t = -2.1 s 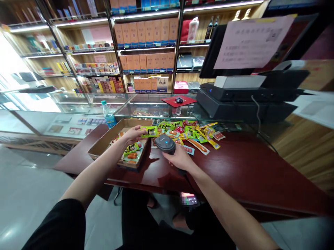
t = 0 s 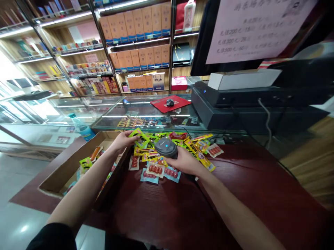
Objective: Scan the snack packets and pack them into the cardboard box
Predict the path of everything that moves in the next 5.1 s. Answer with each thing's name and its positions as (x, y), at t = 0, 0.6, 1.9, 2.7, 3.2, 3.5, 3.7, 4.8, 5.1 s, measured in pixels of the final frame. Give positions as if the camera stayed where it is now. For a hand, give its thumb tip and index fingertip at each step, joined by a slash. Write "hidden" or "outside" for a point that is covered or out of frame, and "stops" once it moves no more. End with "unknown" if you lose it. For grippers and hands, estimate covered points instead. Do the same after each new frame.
black barcode scanner: (166, 148) (148, 155) (155, 151) (178, 143) (166, 149) (159, 150) stops
green snack packet: (139, 137) (125, 145) (78, 173) stops
yellow-backed mini sausage packet: (156, 169) (156, 169) (156, 169) (157, 171) (142, 146) (140, 141) (140, 142) (103, 162) (103, 162)
left hand: (142, 138)/(141, 134) (132, 143)/(128, 139) (80, 147)/(80, 145) (154, 180)/(162, 168) (145, 152)/(144, 146) (141, 145)/(141, 143) (140, 145)/(140, 141) (92, 144)/(90, 142) (110, 149)/(108, 146)
right hand: (164, 159)/(163, 153) (144, 166)/(144, 158) (149, 163)/(149, 156) (173, 156)/(175, 155) (163, 160)/(165, 160) (155, 160)/(155, 155) stops

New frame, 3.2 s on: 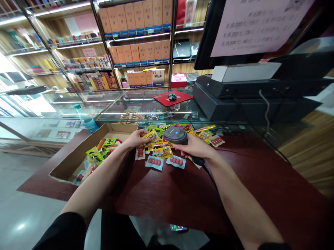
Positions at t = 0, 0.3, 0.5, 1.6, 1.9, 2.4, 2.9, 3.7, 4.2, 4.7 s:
black barcode scanner: (175, 135) (167, 138) (166, 139) (166, 139) (167, 138) (175, 133) (174, 133) (167, 139) stops
yellow-backed mini sausage packet: (149, 136) (147, 131) (148, 132) (113, 150) stops
small yellow snack packet: (163, 152) (163, 152) (163, 152) (163, 152) (163, 152) (163, 152) (165, 152) (148, 134) (148, 135) (142, 132)
left hand: (153, 141)/(150, 136) (149, 134)/(148, 133) (148, 134)/(147, 131) (102, 133)/(98, 132) (121, 136)/(117, 135) (161, 148)/(159, 147) (163, 156)/(161, 150) (153, 134)/(149, 133) (152, 134)/(147, 133) (146, 129)/(142, 128)
right hand: (173, 146)/(174, 146) (164, 147)/(163, 143) (164, 147)/(162, 143) (163, 149)/(161, 143) (164, 146)/(164, 142) (171, 143)/(174, 145) (170, 143)/(172, 144) (166, 149)/(165, 143) stops

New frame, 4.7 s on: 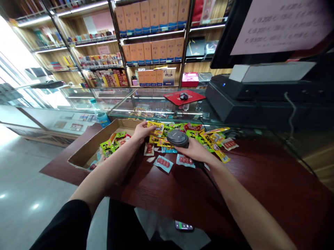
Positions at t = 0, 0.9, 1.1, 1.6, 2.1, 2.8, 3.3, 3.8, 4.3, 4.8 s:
black barcode scanner: (177, 139) (187, 133) (190, 132) (190, 132) (185, 135) (175, 143) (175, 142) (176, 141) (178, 139) (183, 137)
blue mini sausage packet: (186, 160) (186, 160) (186, 160) (185, 161) (158, 132) (158, 134) (157, 134) (116, 135) hidden hidden
left hand: (158, 126)/(153, 125) (163, 131)/(159, 129) (179, 138)/(176, 137) (182, 166)/(187, 161) (161, 135)/(159, 132) (160, 135)/(155, 130) (160, 134)/(155, 130) (117, 124)/(112, 122) (158, 141)/(154, 136) (164, 173)/(169, 165)
right hand: (175, 148)/(173, 140) (182, 143)/(184, 143) (186, 142)/(189, 143) (186, 142)/(189, 143) (181, 144)/(182, 144) (173, 152)/(173, 147) (173, 152)/(174, 150) (173, 151)/(177, 151) (175, 148)/(180, 149) (180, 146)/(183, 146)

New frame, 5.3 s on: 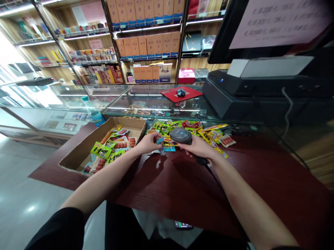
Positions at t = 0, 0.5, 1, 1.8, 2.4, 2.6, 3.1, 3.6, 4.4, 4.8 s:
black barcode scanner: (181, 136) (177, 139) (175, 140) (173, 142) (193, 129) (193, 129) (190, 131) (188, 133) (187, 133) (179, 138)
long yellow snack packet: (169, 143) (169, 143) (169, 143) (169, 143) (169, 143) (177, 143) (171, 140) (161, 128) (154, 123) (107, 130)
left hand: (161, 147)/(163, 142) (159, 133)/(154, 131) (160, 133)/(154, 131) (124, 122)/(121, 122) (172, 138)/(169, 135) (169, 145)/(170, 139) (164, 142)/(165, 138) (158, 132)/(155, 129) (150, 127)/(147, 124) (106, 125)/(104, 122)
right hand: (177, 145)/(182, 147) (174, 149)/(176, 147) (173, 149)/(174, 148) (170, 152)/(174, 151) (188, 139)/(190, 140) (189, 139)/(192, 142) (186, 141)/(190, 142) (184, 143)/(188, 143) (182, 143)/(186, 144) (176, 147)/(181, 148)

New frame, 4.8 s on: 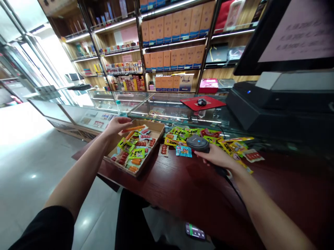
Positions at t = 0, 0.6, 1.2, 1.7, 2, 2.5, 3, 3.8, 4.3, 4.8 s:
black barcode scanner: (198, 144) (208, 139) (208, 139) (205, 142) (200, 143) (199, 144) (197, 145) (216, 137) (221, 136) (199, 144)
blue mini sausage packet: (184, 151) (184, 151) (187, 152) (182, 143) (180, 138) (180, 138) (148, 127) hidden hidden hidden
red snack packet: (204, 141) (204, 141) (204, 141) (204, 141) (204, 141) (204, 141) (204, 141) (204, 141) (203, 143) (178, 135)
left hand: (135, 124)/(133, 122) (180, 139)/(177, 136) (185, 153)/(190, 150) (184, 145)/(180, 141) (182, 138)/(177, 135) (181, 139)/(178, 135) (152, 124)/(148, 122) (189, 142)/(186, 139) (196, 146)/(193, 138) (178, 138)/(171, 134)
right hand: (194, 152)/(199, 154) (203, 149)/(204, 148) (203, 148)/(209, 152) (200, 150)/(205, 152) (197, 152)/(200, 152) (196, 153)/(200, 155) (193, 153)/(198, 157) (209, 146)/(215, 150) (214, 145)/(219, 149) (194, 154)/(198, 155)

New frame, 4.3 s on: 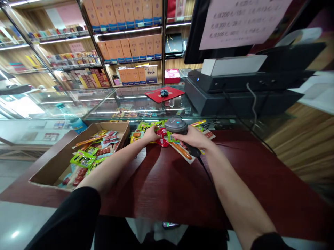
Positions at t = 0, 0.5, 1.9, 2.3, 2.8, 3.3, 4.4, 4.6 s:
black barcode scanner: (176, 126) (159, 138) (154, 141) (160, 136) (171, 128) (167, 132) (164, 134) (163, 135)
red snack packet: (162, 137) (137, 134) (100, 126) (104, 130) (108, 133) stops
long yellow snack packet: (143, 144) (143, 144) (143, 144) (143, 144) (149, 146) (148, 147) (145, 133) (140, 128)
left hand: (162, 138)/(159, 131) (140, 136)/(134, 132) (93, 126)/(89, 125) (127, 128)/(123, 126) (144, 143)/(143, 138) (144, 150)/(143, 142) (143, 138)/(141, 132) (135, 134)/(134, 129)
right hand: (171, 136)/(177, 139) (156, 149)/(160, 149) (150, 151)/(155, 151) (156, 146)/(161, 148) (167, 138)/(173, 142) (164, 141)/(169, 142) (161, 144)/(165, 146) (160, 145)/(165, 147)

